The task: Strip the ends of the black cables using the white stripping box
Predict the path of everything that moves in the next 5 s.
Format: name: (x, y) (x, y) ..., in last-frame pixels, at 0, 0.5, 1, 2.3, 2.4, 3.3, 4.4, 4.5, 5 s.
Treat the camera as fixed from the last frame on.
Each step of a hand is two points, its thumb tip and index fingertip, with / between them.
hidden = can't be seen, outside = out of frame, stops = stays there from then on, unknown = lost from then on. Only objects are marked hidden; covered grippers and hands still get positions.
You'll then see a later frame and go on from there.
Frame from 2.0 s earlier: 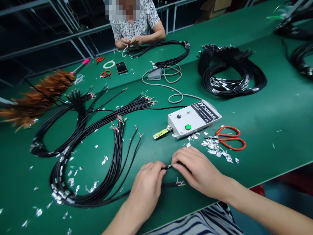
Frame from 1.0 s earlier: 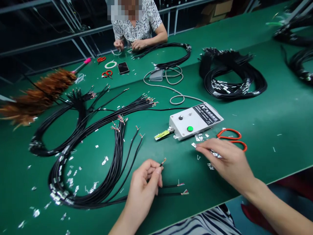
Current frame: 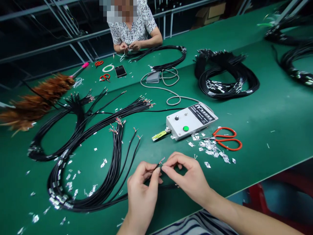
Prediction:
black cable: (123, 195) (125, 196) (129, 197) (121, 180) (123, 180) (125, 177) (127, 155) (130, 162) (130, 162)
black cable: (166, 185) (166, 185) (166, 185) (166, 185) (166, 185) (166, 185) (166, 185) (166, 185) (129, 191)
left hand: (159, 167)/(159, 171) (166, 168)/(166, 156) (161, 160)/(161, 163) (150, 139)/(148, 142) (151, 139)/(149, 141) (152, 137)/(150, 141) (126, 155)/(128, 156) (145, 165)/(149, 167) (161, 176)/(165, 179)
right hand: (166, 164)/(166, 171) (161, 164)/(161, 166) (163, 159)/(163, 166) (163, 132)/(165, 135) (163, 131)/(165, 135) (192, 129)/(189, 129) (177, 172)/(172, 171) (178, 172)/(174, 170) (178, 161)/(170, 163)

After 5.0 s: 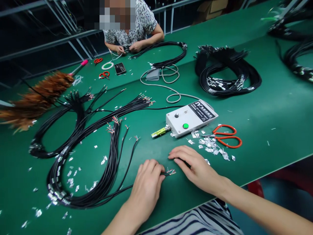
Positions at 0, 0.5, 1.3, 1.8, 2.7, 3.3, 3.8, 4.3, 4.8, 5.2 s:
black cable: (128, 187) (117, 193) (107, 200) (109, 193) (112, 192) (114, 190) (114, 190) (115, 192) (118, 191) (118, 191)
left hand: (160, 173)/(164, 176) (156, 162)/(155, 165) (153, 162)/(153, 165) (156, 161)/(151, 163) (154, 160)/(150, 163) (152, 159)/(148, 162) (153, 160)/(149, 163) (156, 159)/(156, 158) (149, 157)/(149, 162) (148, 160)/(151, 164)
right hand: (177, 158)/(169, 160) (162, 165)/(158, 161) (163, 158)/(160, 152) (152, 159)/(153, 159) (151, 159)/(153, 156) (158, 161)/(155, 159) (150, 159)/(153, 161) (151, 161)/(154, 165) (155, 160)/(155, 157) (150, 159)/(152, 163)

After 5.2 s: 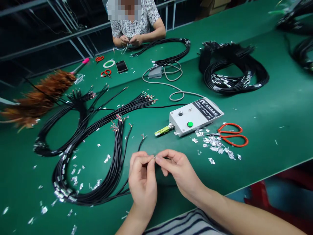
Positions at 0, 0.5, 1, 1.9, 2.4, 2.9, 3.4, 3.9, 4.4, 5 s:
black cable: (124, 191) (121, 193) (121, 193) (126, 190) (127, 188) (126, 175) (129, 169) (130, 171) (129, 170) (136, 139)
left hand: (152, 159)/(155, 163) (150, 156)/(149, 160) (150, 156)/(149, 160) (158, 152)/(156, 154) (161, 152)/(159, 155) (154, 135)/(150, 140) (156, 133)/(152, 137) (154, 133)/(153, 137) (154, 133)/(152, 137) (137, 142)/(138, 136)
right hand: (154, 157)/(156, 161) (150, 159)/(151, 161) (150, 156)/(151, 159) (159, 151)/(160, 157) (159, 152)/(164, 156) (165, 130)/(162, 128) (164, 127)/(166, 131) (165, 129)/(165, 130) (197, 134)/(193, 136) (180, 162)/(176, 155)

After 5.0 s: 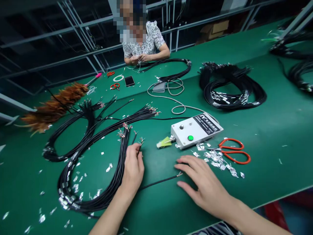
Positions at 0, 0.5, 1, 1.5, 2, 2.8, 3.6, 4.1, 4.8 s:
black cable: (139, 149) (137, 166) stops
black cable: (157, 182) (166, 178) (132, 195) (130, 199) (130, 200) (130, 201) (127, 205) (125, 205) (131, 199)
left hand: (139, 152)/(141, 146) (158, 170)/(163, 164) (165, 172)/(169, 178) (165, 168)/(165, 181) (163, 168)/(164, 180) (163, 170)/(163, 180) (164, 171)/(161, 181) (162, 172)/(163, 180) (172, 177)/(168, 175)
right hand: (181, 175)/(177, 168) (173, 171)/(174, 172) (178, 166)/(174, 162) (166, 168)/(167, 171) (163, 163)/(162, 169) (166, 168)/(166, 167) (166, 180)/(168, 186) (168, 174)/(166, 169) (167, 171)/(168, 176)

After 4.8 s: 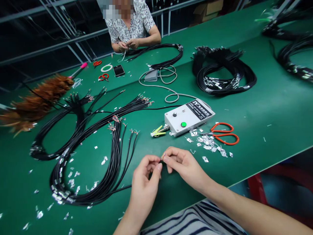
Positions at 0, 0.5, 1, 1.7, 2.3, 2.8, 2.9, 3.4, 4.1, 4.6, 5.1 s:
black cable: (125, 187) (116, 193) (113, 196) (104, 205) (107, 202) (107, 202) (106, 203) (120, 193) (122, 190) (126, 191) (128, 188)
orange-handled scissors: (221, 133) (220, 134) (238, 139) (165, 164) (167, 161) (168, 161) (168, 162) (248, 120) (230, 135) stops
left hand: (165, 163)/(161, 162) (155, 158)/(158, 155) (155, 162)/(155, 159) (146, 166)/(145, 163) (146, 164)/(146, 162) (146, 164)/(145, 162) (147, 165)/(145, 162) (157, 163)/(156, 161) (160, 162)/(158, 164) (162, 164)/(159, 156) (161, 161)/(163, 162)
right hand: (160, 157)/(161, 162) (227, 136)/(219, 130) (226, 148)/(223, 144) (162, 167)/(169, 162) (166, 155)/(173, 160) (164, 163)/(168, 158) (165, 162)/(169, 159) (233, 124)/(231, 125) (207, 148)/(203, 147) (159, 161)/(161, 166) (161, 158)/(164, 164)

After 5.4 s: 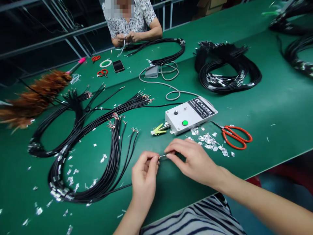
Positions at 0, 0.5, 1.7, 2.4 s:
black cable: (126, 186) (124, 182) (123, 171) (119, 175)
left hand: (160, 154)/(161, 160) (154, 150)/(159, 153) (150, 133)/(151, 137) (145, 137)/(146, 140)
right hand: (167, 154)/(165, 155) (161, 144)/(162, 146) (162, 128)/(163, 127) (192, 130)/(188, 133)

